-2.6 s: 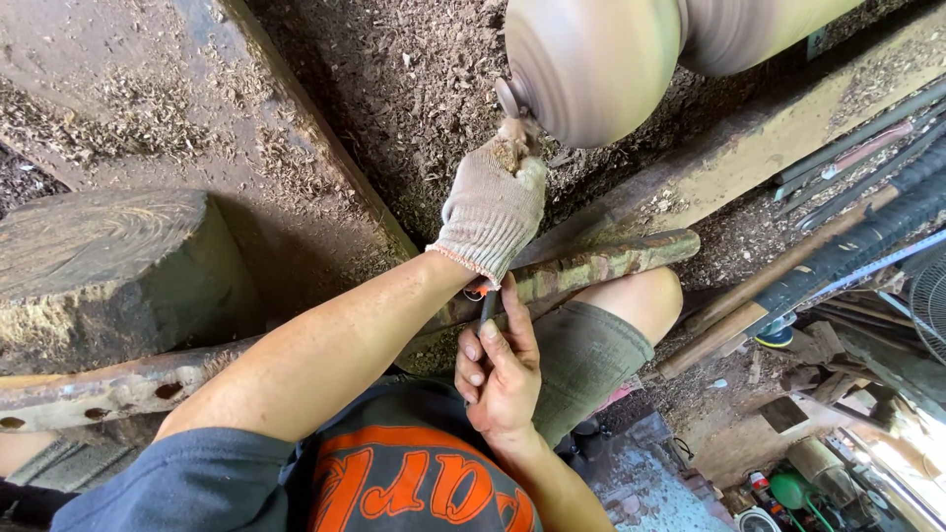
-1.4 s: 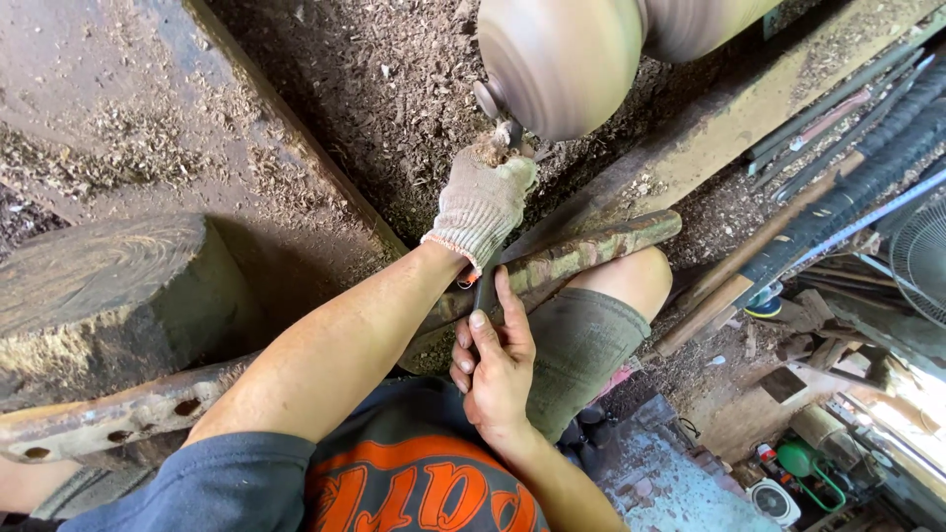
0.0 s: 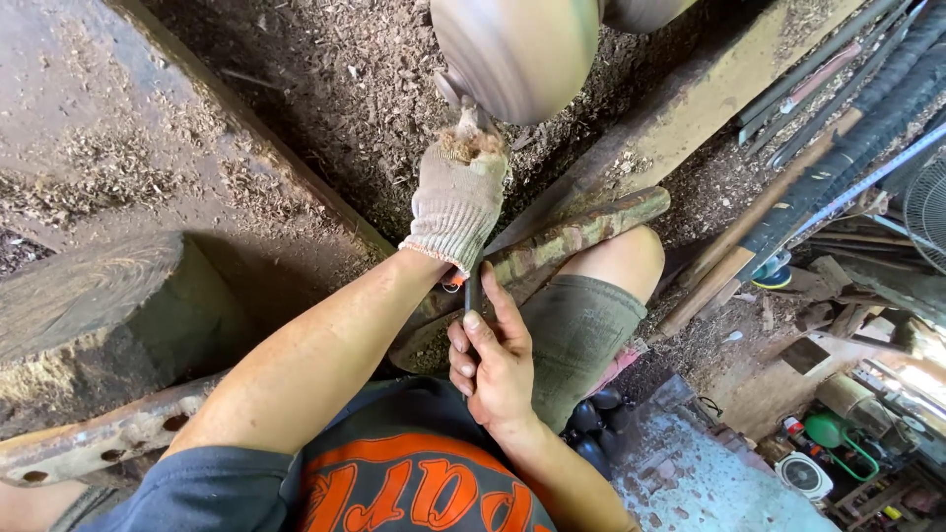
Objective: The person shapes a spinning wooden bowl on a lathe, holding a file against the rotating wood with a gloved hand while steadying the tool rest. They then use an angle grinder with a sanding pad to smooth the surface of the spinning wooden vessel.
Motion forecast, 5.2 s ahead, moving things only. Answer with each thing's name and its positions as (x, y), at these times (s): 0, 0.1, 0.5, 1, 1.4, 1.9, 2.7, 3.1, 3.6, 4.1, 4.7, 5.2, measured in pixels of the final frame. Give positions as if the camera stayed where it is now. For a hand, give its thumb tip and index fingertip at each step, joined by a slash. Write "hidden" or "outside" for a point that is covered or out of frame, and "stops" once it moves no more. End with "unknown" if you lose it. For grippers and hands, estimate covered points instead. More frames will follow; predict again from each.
wide flat steel file: (473, 248) (475, 247) (491, 251) (506, 247) (520, 248) (553, 242) (498, 246) (495, 245) (482, 242) (470, 236) stops
left hand: (494, 145)/(493, 154) (492, 150)/(495, 157) (510, 159)/(519, 156) (527, 159)/(529, 160) (542, 170)/(539, 175) (563, 166)/(560, 174) (513, 161)/(517, 154) (508, 156)/(503, 151) (493, 149)/(487, 124) (481, 142)/(475, 132) stops
right hand: (470, 318)/(485, 268) (471, 323)/(486, 273) (482, 326)/(501, 277) (497, 328)/(518, 279) (509, 329)/(530, 280) (550, 320)/(563, 280) (484, 327)/(506, 281) (487, 327)/(505, 279) (488, 325)/(499, 273) (475, 319)/(488, 268) (468, 318)/(483, 268) (464, 316)/(486, 267)

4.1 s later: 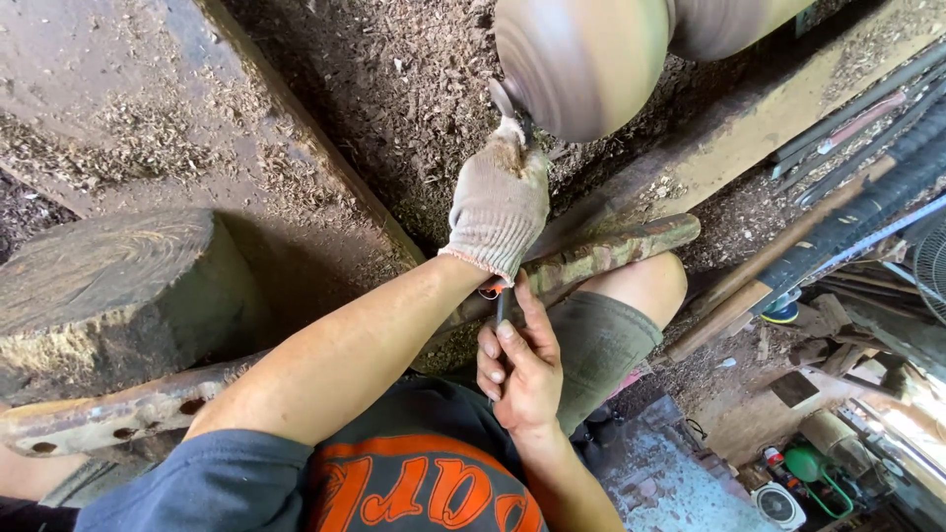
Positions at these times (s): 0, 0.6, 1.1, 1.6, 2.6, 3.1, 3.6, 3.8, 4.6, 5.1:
wide flat steel file: (510, 244) (508, 242) (512, 242) (523, 230) (501, 234) (489, 236) (493, 235) (503, 237) (574, 258) (857, 168)
left hand: (536, 151)/(529, 140) (537, 148)/(530, 142) (539, 152)/(538, 142) (509, 147)/(517, 155) (504, 144)/(502, 126) (493, 143)/(480, 135) (497, 145)/(497, 132) (503, 141)/(504, 128) (426, 47)/(436, 61) (661, 290)/(659, 282)
right hand: (505, 327)/(521, 277) (498, 325)/(516, 276) (494, 322)/(519, 276) (539, 303)/(546, 263) (495, 322)/(508, 274) (485, 324)/(486, 287) (491, 326)/(503, 275) (502, 326)/(516, 275) (587, 348)/(599, 310) (796, 215)/(823, 203)

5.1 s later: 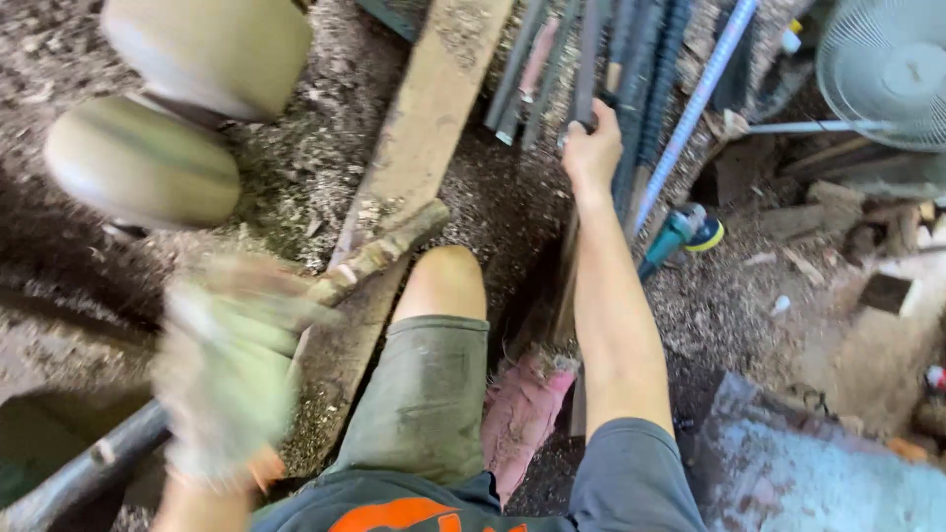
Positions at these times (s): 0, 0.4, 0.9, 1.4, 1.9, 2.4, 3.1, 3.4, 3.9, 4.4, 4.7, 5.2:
wide flat steel file: (588, 59) (622, 24) (541, 48) stops
narrow dark steel file: (550, 77) (550, 77) (487, 221) (256, 323) (247, 313) (239, 312) (234, 312) (236, 312) (237, 313) (236, 314) (237, 315) (248, 310)
right hand: (578, 125)/(592, 101) (564, 112)/(597, 64) (482, 279)/(482, 263) (327, 389)/(316, 343) (306, 375)/(303, 331) (305, 371)/(302, 327) (304, 370)/(302, 327) (304, 370)/(302, 327) (307, 369)/(304, 326) (309, 367)/(302, 322) (306, 366)/(300, 323) (311, 362)/(307, 319)

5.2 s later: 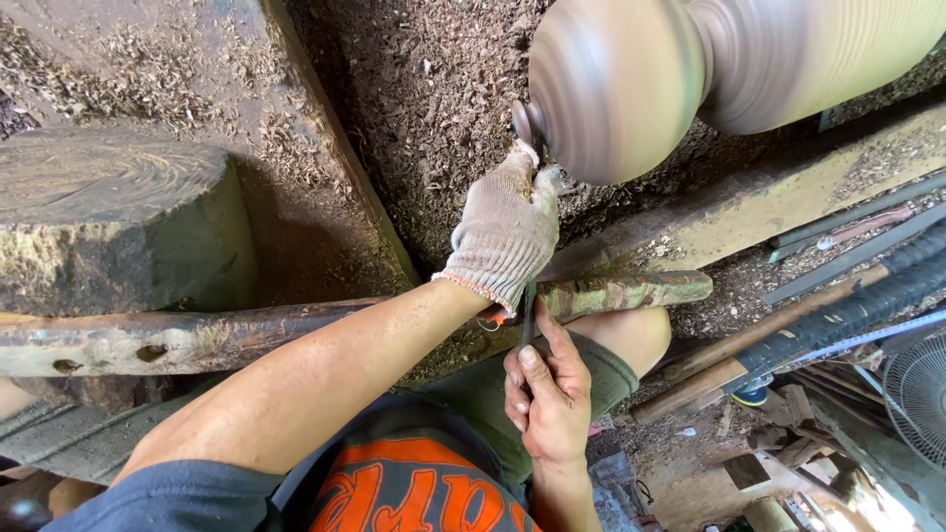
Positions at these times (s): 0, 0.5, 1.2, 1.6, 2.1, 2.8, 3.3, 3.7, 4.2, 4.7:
narrow dark steel file: (531, 266) (562, 238) (554, 240) (553, 238) (553, 240) stops
left hand: (552, 169)/(539, 177) (550, 172)/(561, 178) (536, 163)/(544, 177) (535, 161)/(542, 171) (538, 163)/(543, 175) (542, 163)/(549, 177) (543, 164)/(549, 179) (540, 164)/(547, 174) (537, 163)/(545, 169) (541, 163)/(548, 178)
right hand: (526, 352)/(541, 304) (584, 328)/(596, 291) (579, 318)/(591, 280) (575, 320)/(589, 281) (574, 323)/(588, 285) stops

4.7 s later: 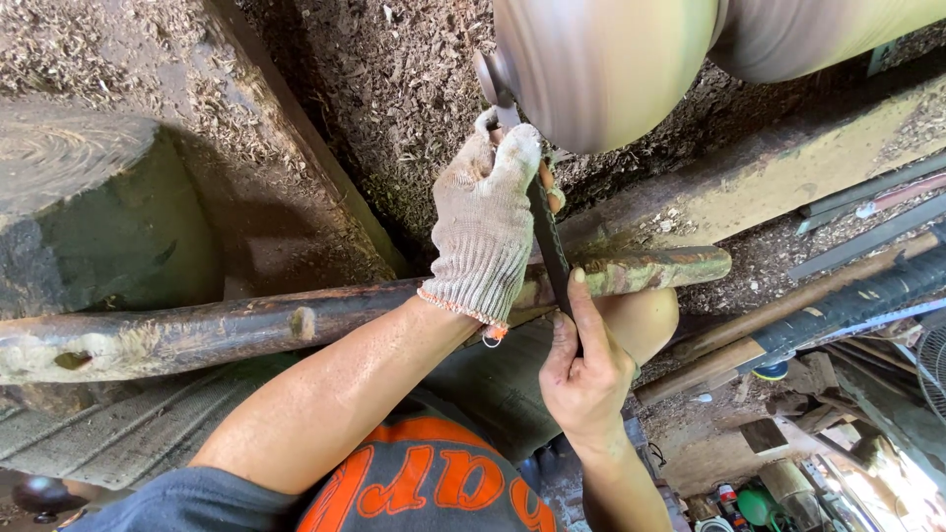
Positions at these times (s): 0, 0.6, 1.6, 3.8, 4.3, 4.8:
narrow dark steel file: (545, 228) (539, 228) (522, 237) hidden hidden hidden
wooden tool rest bar with holes: (333, 316) (333, 316) (333, 316) hidden (467, 232) hidden
teal angle grinder with yellow sanding pad: (772, 366) (772, 366) (772, 366) (640, 411) (658, 476) (665, 477)
left hand: (526, 134)/(535, 151) (530, 130)/(533, 136) (534, 141)/(501, 86) unknown
right hand: (564, 315)/(581, 274) (549, 325)/(566, 281) (519, 343)/(530, 287) (627, 403)/(634, 415) (637, 461)/(636, 453) outside/(684, 504)

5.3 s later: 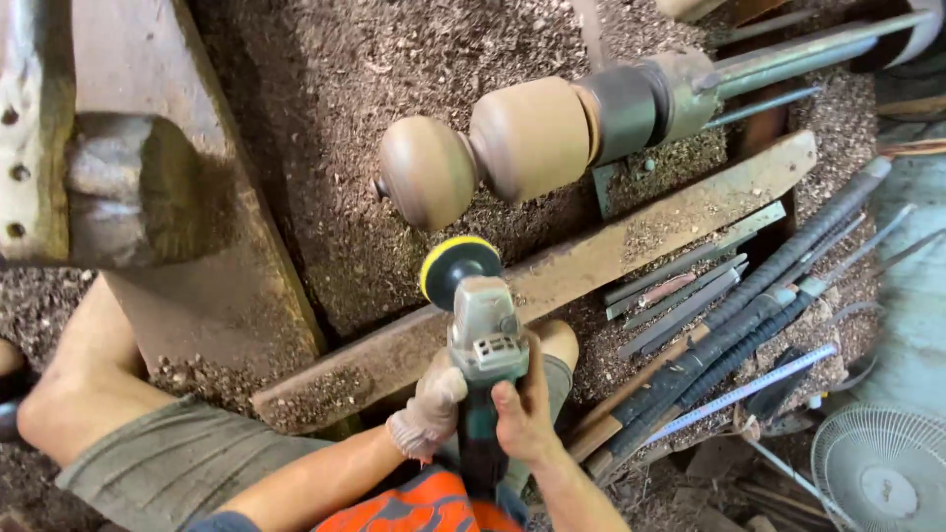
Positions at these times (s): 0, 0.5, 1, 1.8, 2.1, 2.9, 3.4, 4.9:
teal angle grinder with yellow sanding pad: (485, 352) (453, 295) (458, 293) (500, 271) (516, 269) (523, 273) (518, 270) (516, 268)
left hand: (465, 381)/(495, 341) (425, 314)/(464, 278) (435, 321)/(467, 279) (507, 286)/(507, 260) (532, 281)/(526, 265) (565, 265)/(527, 263) (547, 267)/(533, 256) (529, 273)/(523, 255)
right hand: (499, 389)/(511, 327) (439, 340)/(489, 261) (444, 337)/(491, 264) (502, 315)/(498, 279) (518, 311)/(505, 281) (530, 294)/(506, 282) (514, 299)/(503, 286) (514, 300)/(503, 290)

